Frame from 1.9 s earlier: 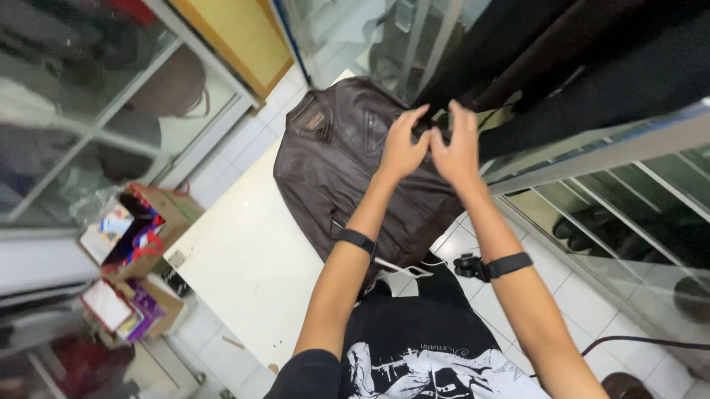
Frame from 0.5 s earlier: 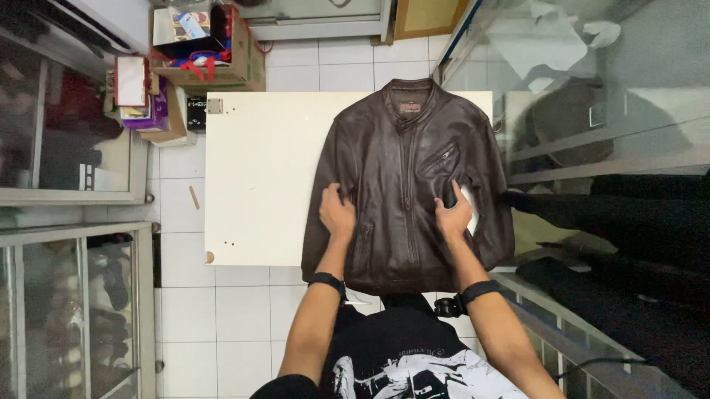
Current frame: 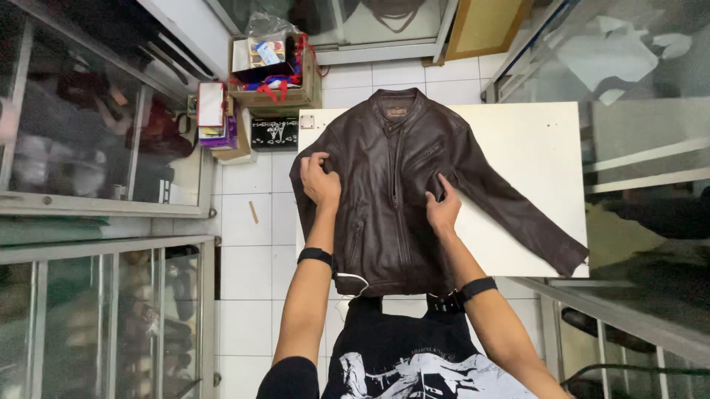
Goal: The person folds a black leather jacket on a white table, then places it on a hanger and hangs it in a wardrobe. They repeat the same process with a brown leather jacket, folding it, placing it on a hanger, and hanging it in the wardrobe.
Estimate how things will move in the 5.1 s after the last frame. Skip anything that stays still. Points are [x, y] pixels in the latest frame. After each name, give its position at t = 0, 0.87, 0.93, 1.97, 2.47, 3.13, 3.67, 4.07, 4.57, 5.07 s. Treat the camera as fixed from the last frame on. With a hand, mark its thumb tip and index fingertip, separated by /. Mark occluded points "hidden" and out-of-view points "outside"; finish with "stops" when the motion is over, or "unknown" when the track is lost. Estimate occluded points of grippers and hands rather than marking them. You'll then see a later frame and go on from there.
brown leather jacket: [390, 191] [385, 179] [385, 181] [384, 164] [386, 165] [347, 170] stops
left hand: [329, 174]/[327, 158] [364, 216]/[376, 184] [364, 216]/[376, 185] [381, 216]/[377, 183] [377, 215]/[391, 177] [436, 212]/[433, 187] outside unknown
right hand: [430, 192]/[442, 174] [381, 198]/[383, 188] [381, 198]/[383, 189] [385, 183]/[388, 181] [391, 187]/[393, 184] [445, 211]/[449, 200] outside outside unknown

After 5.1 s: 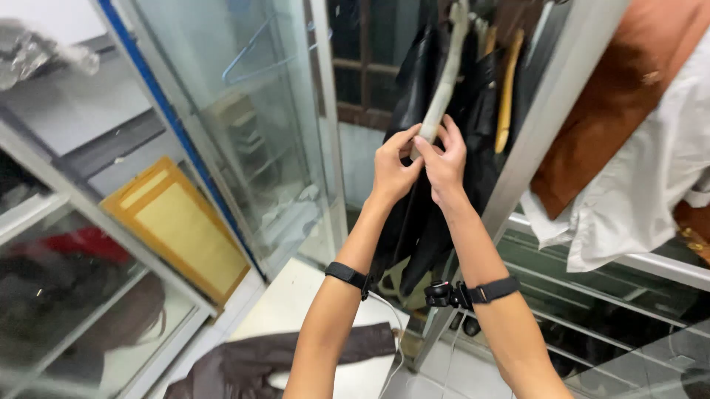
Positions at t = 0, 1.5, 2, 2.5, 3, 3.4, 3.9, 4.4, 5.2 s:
brown leather jacket: [250, 371] [250, 371] [250, 371] [250, 371] outside outside outside outside outside
pale grey hanger: [449, 72] outside outside [103, 394] [104, 385] outside outside outside outside
left hand: [425, 152]/[420, 123] outside outside outside outside outside outside outside outside
right hand: [418, 141]/[442, 114] outside outside [170, 391]/[164, 389] [170, 379]/[163, 375] outside outside outside [170, 379]/[175, 372]

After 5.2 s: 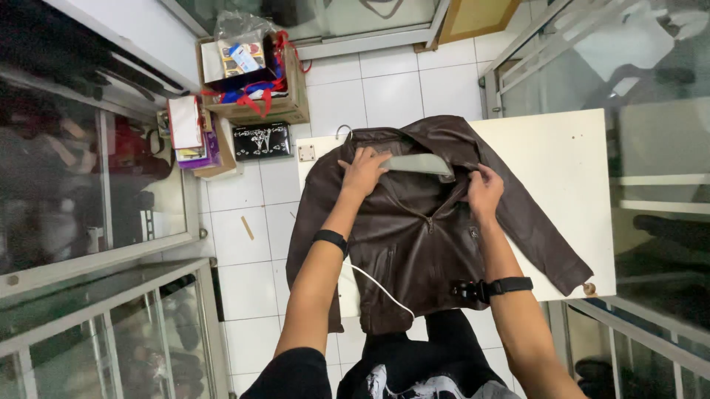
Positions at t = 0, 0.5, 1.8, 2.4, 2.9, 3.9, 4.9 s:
brown leather jacket: [422, 224] [423, 221] [392, 240] [392, 240] [394, 240] [394, 233] [394, 231]
pale grey hanger: [388, 162] [395, 177] [363, 161] stops
left hand: [386, 171]/[390, 155] [379, 183]/[394, 170] [391, 262]/[365, 225] [405, 307]/[379, 270] [406, 289]/[379, 259] [405, 272]/[377, 247] [400, 255]/[356, 212]
right hand: [475, 172]/[477, 164] [468, 160]/[477, 147] [405, 253]/[398, 233] [404, 286]/[401, 277] [402, 295]/[401, 288] [395, 247]/[396, 244] [378, 190]/[378, 186]

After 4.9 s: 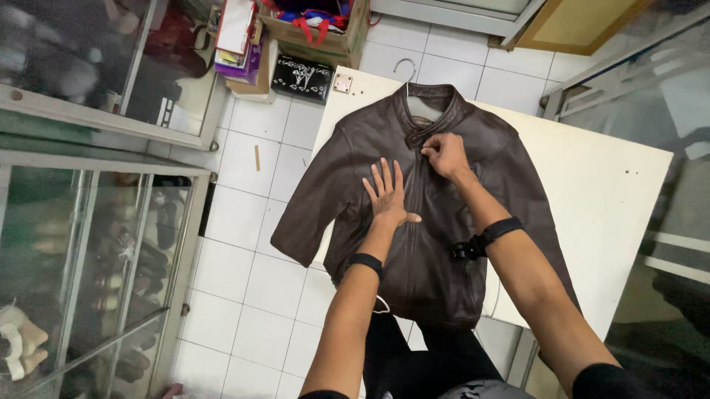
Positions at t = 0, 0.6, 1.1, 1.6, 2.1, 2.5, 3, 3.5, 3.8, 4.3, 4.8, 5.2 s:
brown leather jacket: [417, 205] [420, 200] [423, 206] [446, 259] [474, 333] outside outside outside outside outside outside outside
pale grey hanger: [418, 106] [421, 94] [428, 95] [483, 185] outside outside outside outside hidden hidden hidden hidden
left hand: [420, 222]/[394, 162] [421, 215]/[401, 160] [392, 183]/[377, 148] [445, 212]/[429, 151] [539, 380]/[571, 351] outside outside outside outside outside unknown
right hand: [424, 150]/[426, 146] [429, 107]/[426, 85] [442, 109]/[442, 90] [497, 196]/[504, 178] outside/[649, 384] outside outside outside outside outside unknown

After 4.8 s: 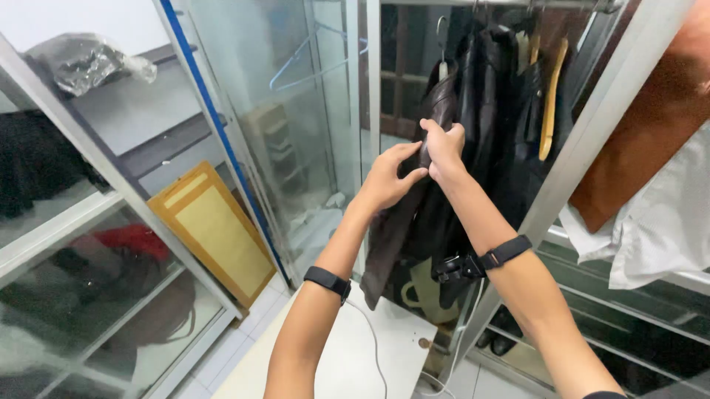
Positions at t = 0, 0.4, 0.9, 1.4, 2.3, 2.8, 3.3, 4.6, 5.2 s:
brown leather jacket: [416, 177] [410, 165] [407, 159] [407, 155] outside stops
pale grey hanger: [443, 70] [435, 46] [421, 49] [415, 49] hidden hidden hidden hidden hidden
left hand: [426, 174]/[422, 142] [412, 131]/[409, 104] [406, 130]/[404, 103] [400, 141]/[399, 120] [407, 226]/[411, 200] [406, 303]/[405, 274] outside/[370, 361] outside outside
right hand: [425, 120]/[439, 120] [420, 85]/[431, 94] [413, 86]/[424, 97] [401, 112]/[428, 92] [409, 213]/[428, 183] [411, 294]/[423, 262] [381, 394]/[396, 354] outside outside

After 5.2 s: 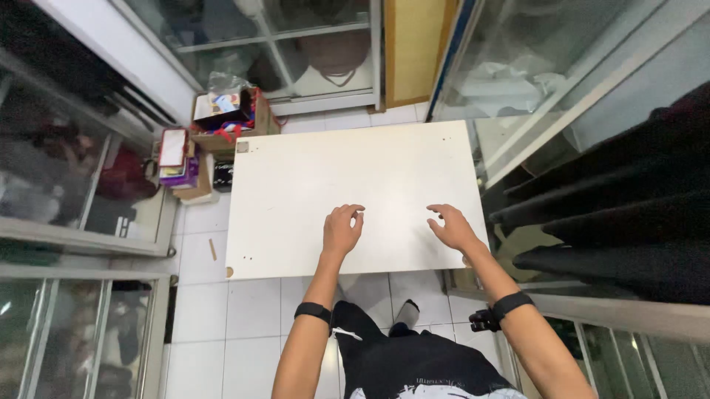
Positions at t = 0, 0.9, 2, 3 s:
left hand: [359, 214]/[361, 210] [253, 232]/[253, 221] [243, 243]/[240, 218] [262, 240]/[263, 223]
right hand: [428, 222]/[428, 208] [359, 206]/[359, 197] [330, 237]/[337, 214] [319, 248]/[325, 224]

